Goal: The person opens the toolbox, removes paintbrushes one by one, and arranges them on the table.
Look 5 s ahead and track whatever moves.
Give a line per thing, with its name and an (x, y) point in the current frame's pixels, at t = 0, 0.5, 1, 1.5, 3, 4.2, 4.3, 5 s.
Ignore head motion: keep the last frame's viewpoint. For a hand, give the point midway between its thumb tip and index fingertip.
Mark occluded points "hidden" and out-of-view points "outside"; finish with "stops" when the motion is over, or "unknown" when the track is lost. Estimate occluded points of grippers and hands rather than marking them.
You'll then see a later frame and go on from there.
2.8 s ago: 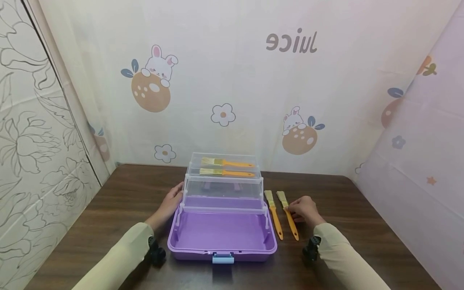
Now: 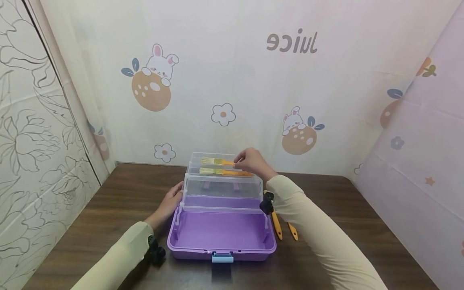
orange-handled paintbrush: (227, 172) (227, 172) (227, 172) (224, 172) (226, 171) (233, 158) (234, 159) (244, 164)
right hand: (241, 166) (233, 168) (230, 172) (231, 175) (228, 173) (235, 158) (236, 158) (247, 162)

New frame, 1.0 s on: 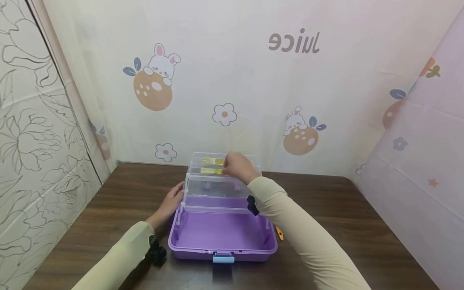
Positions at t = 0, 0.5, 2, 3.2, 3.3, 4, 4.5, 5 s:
orange-handled paintbrush: (222, 172) (225, 172) (228, 171) (234, 158) (235, 158) (246, 164) (256, 166) (268, 173)
right hand: (231, 172) (232, 175) (229, 173) (236, 158) (237, 158) (248, 162) (259, 166) (273, 172)

